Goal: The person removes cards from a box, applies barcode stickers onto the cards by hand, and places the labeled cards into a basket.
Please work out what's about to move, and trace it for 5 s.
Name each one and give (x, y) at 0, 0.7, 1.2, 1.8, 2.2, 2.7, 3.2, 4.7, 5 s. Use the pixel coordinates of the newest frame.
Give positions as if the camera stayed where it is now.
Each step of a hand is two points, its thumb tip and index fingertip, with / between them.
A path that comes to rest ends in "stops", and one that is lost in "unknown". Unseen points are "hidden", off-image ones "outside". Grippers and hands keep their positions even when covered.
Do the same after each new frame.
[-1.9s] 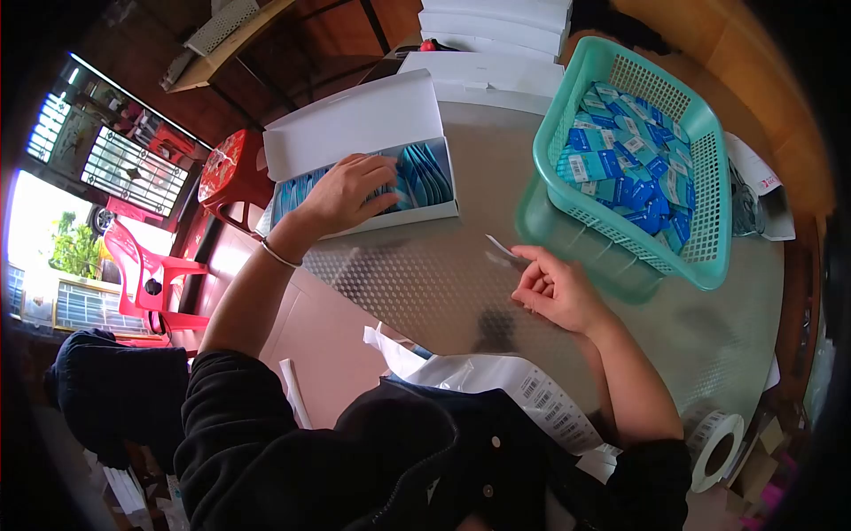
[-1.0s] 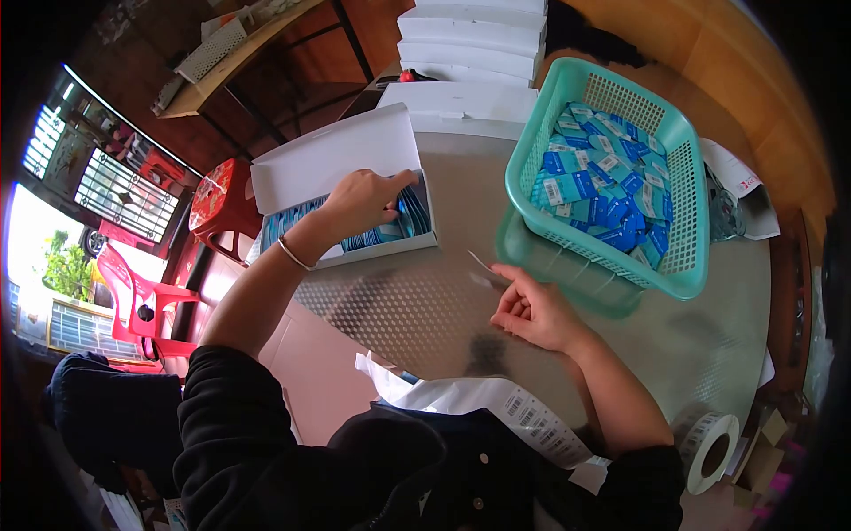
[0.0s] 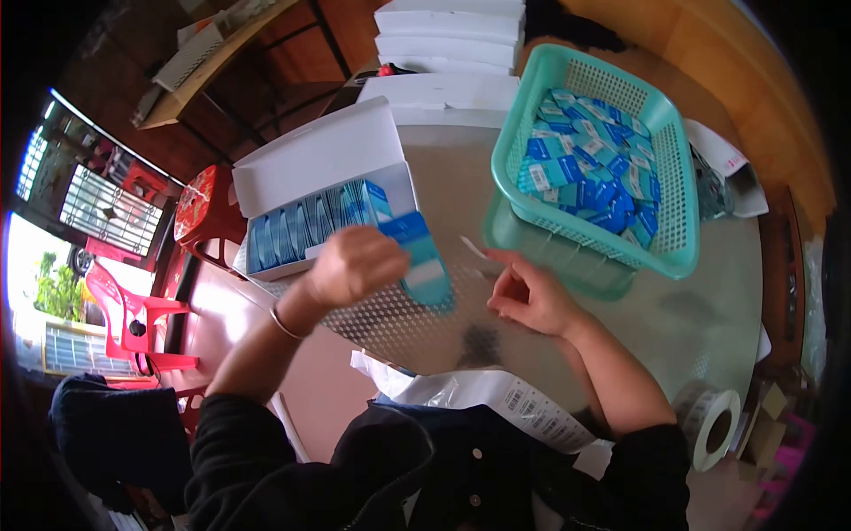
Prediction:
blue and teal card: (418, 259) (474, 304) (514, 325) (514, 325) (514, 325) (519, 313) (558, 305) (539, 301) (540, 301)
blue and teal card: hidden hidden (473, 281) (475, 302) stops
small stack of blue cards: (415, 258) (451, 282) (450, 281) (448, 295) stops
white barcode sticker: (473, 247) (494, 223) (530, 198) (631, 317) (656, 346) (493, 305) (554, 265) (548, 318) (547, 318)
white strip of barcode labels: (489, 393) (489, 393) (489, 393) (517, 426) (542, 434) (518, 437) (539, 416) stops
left hand: (396, 271)/(389, 267) (460, 355)/(475, 323) (474, 357)/(497, 316) (475, 440)/(502, 429) (540, 440)/(540, 417) (482, 423)/(481, 416) (520, 389)/(528, 374) (513, 377)/(510, 364) (512, 375)/(509, 363)
right hand: (490, 305)/(485, 253) (500, 288)/(502, 233) (531, 281)/(540, 212) (593, 381)/(630, 328) (608, 402)/(652, 356) (513, 363)/(507, 315) (563, 326)/(565, 273) (553, 317)/(553, 291) (551, 317)/(550, 291)

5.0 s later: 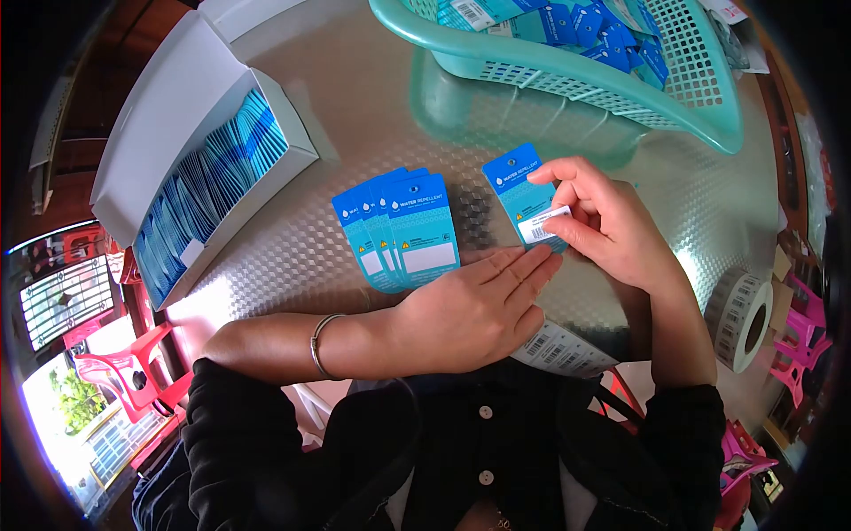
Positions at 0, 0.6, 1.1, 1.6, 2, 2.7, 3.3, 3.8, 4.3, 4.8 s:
blue and teal card: (524, 195) (524, 195) (523, 196) (524, 195) (523, 192) (519, 195) (539, 221) (606, 9) outside outside
blue and teal card: (424, 230) (424, 230) (424, 230) (424, 230) (424, 230) (424, 230) (424, 230) (424, 230) (447, 231) (499, 231)
white barcode sticker: (543, 226) (541, 224) (541, 225) (541, 225) (541, 220) (536, 223) (540, 240) (584, 8) outside outside
white strip of barcode labels: (558, 350) (558, 350) (558, 350) (558, 350) (558, 350) (558, 350) (539, 356) (529, 369) (511, 370) (526, 344)
left hand: (509, 319)/(501, 305) (511, 319)/(502, 301) (509, 320)/(500, 302) (509, 319)/(501, 304) (507, 320)/(503, 302) (502, 326)/(503, 301) (513, 355)/(511, 343) (511, 375)/(492, 366) (512, 380)/(488, 371) (534, 344)/(518, 351)
right hand: (548, 223)/(538, 182) (548, 223)/(539, 185) (548, 221)/(537, 185) (548, 222)/(539, 185) (547, 219)/(538, 170) (558, 212)/(562, 142) (544, 251)/(519, 178) unknown

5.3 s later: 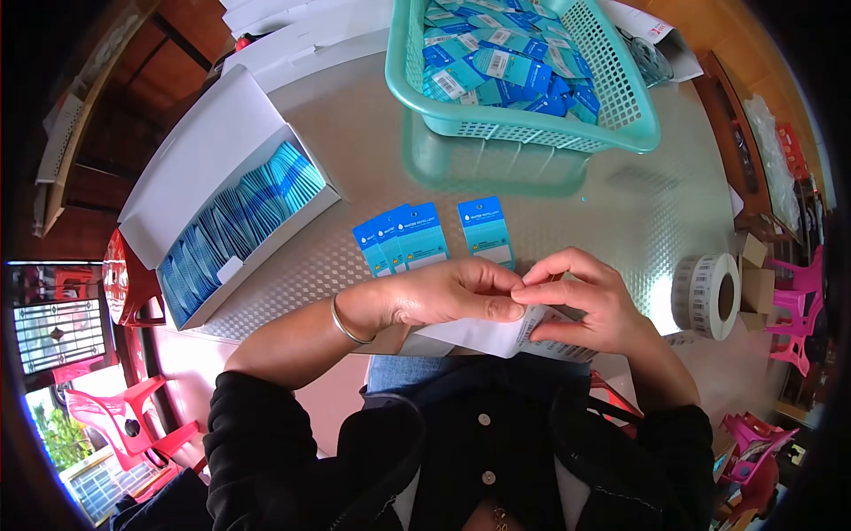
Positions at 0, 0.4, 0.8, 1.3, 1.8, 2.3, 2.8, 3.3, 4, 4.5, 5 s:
blue and teal card: (487, 235) (487, 235) (487, 231) (499, 207) (496, 210) stops
white barcode sticker: (528, 325) (508, 268) (492, 228) (508, 222) (504, 234) stops
white strip of barcode labels: (505, 335) (525, 345) (529, 350) stops
left hand: (521, 314)/(533, 315) (502, 328)/(495, 324) (476, 336)/(479, 319) (486, 320)/(485, 293) (482, 321)/(478, 302) (482, 319)/(476, 304) (487, 323)/(480, 301) (489, 324)/(480, 305) stops
right hand: (531, 336)/(520, 298) (560, 263)/(560, 252) (509, 214)/(502, 212) (526, 210)/(518, 206) (518, 232)/(513, 223) stops

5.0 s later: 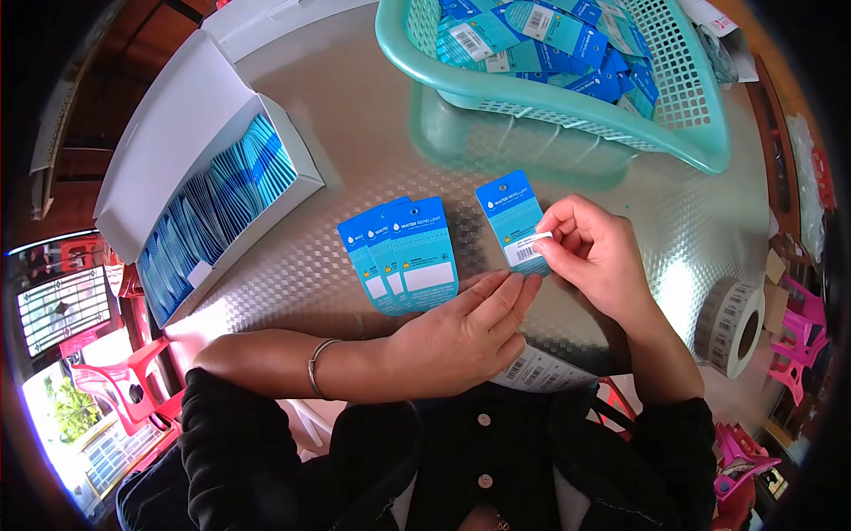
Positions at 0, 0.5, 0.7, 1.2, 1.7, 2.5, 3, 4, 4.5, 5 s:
blue and teal card: (513, 219) (512, 216) (512, 217) (514, 220) (516, 220) (542, 275) (681, 151) hidden hidden hidden
blue and teal card: (424, 248) (424, 248) (424, 248) (424, 248) (424, 248) (424, 248) (424, 248) (482, 227) stops
white barcode sticker: (528, 248) (528, 244) (528, 243) (528, 248) (529, 247) (541, 300) (675, 172) hidden hidden hidden
white strip of barcode labels: (539, 370) (539, 370) (539, 370) (539, 370) (539, 370) (539, 370) (539, 370) (531, 377) (514, 352) (510, 338)
left hand: (492, 351)/(485, 329) (489, 352)/(484, 329) (487, 352)/(482, 330) (486, 352)/(482, 332) (485, 350)/(483, 329) (480, 381)/(488, 365) (485, 375)/(491, 361) (492, 379)/(481, 367) (511, 333)/(537, 319) (510, 312)/(536, 315)
right hand: (539, 243)/(543, 230) (536, 249)/(544, 226) (541, 251)/(544, 222) (543, 235)/(543, 199) (543, 222)/(537, 177) (538, 269)/(526, 226) (707, 114)/(704, 76) (508, 258)/(489, 224) (542, 377)/(504, 332) (540, 328)/(528, 313)

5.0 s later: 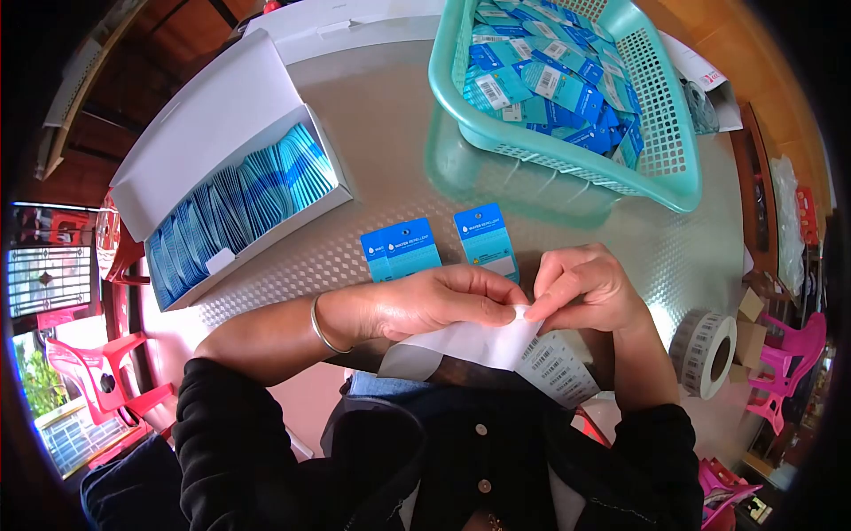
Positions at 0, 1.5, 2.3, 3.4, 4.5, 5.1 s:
white barcode sticker: (531, 341) (514, 215) (518, 254) (510, 259) stops
white strip of barcode labels: (505, 348) (529, 365) stops
left hand: (512, 317)/(531, 324) (474, 343)/(479, 323) (481, 343)/(477, 326) (478, 350)/(472, 333) stops
right hand: (534, 336)/(528, 317) (539, 247)/(529, 209) (529, 252)/(526, 237) (518, 255)/(523, 237) (517, 258)/(522, 242) unknown

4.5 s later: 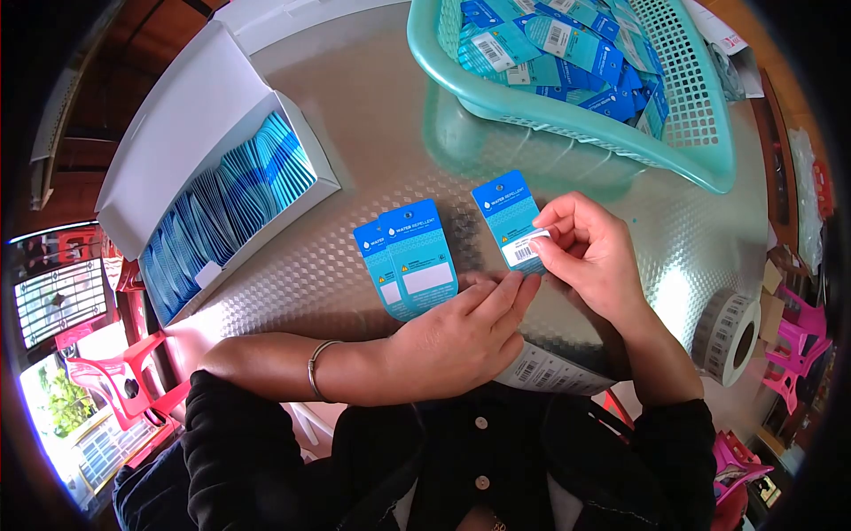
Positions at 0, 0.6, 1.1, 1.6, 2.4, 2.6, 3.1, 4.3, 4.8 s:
blue and teal card: (511, 219) (509, 219) (509, 218) (507, 217) (507, 220) (509, 219) (511, 220) (521, 242) (552, 285)
white barcode sticker: (525, 248) (524, 248) (523, 247) (523, 242) (524, 247) (526, 246) (526, 247) (533, 257) (553, 302)
white strip of barcode labels: (545, 372) (545, 372) (545, 372) (545, 372) (545, 372) (545, 372) (545, 372) (544, 407) (546, 417)
left hand: (490, 348)/(479, 331) (491, 349)/(481, 330) (489, 350)/(482, 331) (487, 346)/(480, 328) (484, 345)/(478, 329) (483, 346)/(479, 327) (486, 344)/(480, 328) (496, 376)/(497, 366) (503, 389)/(504, 379)

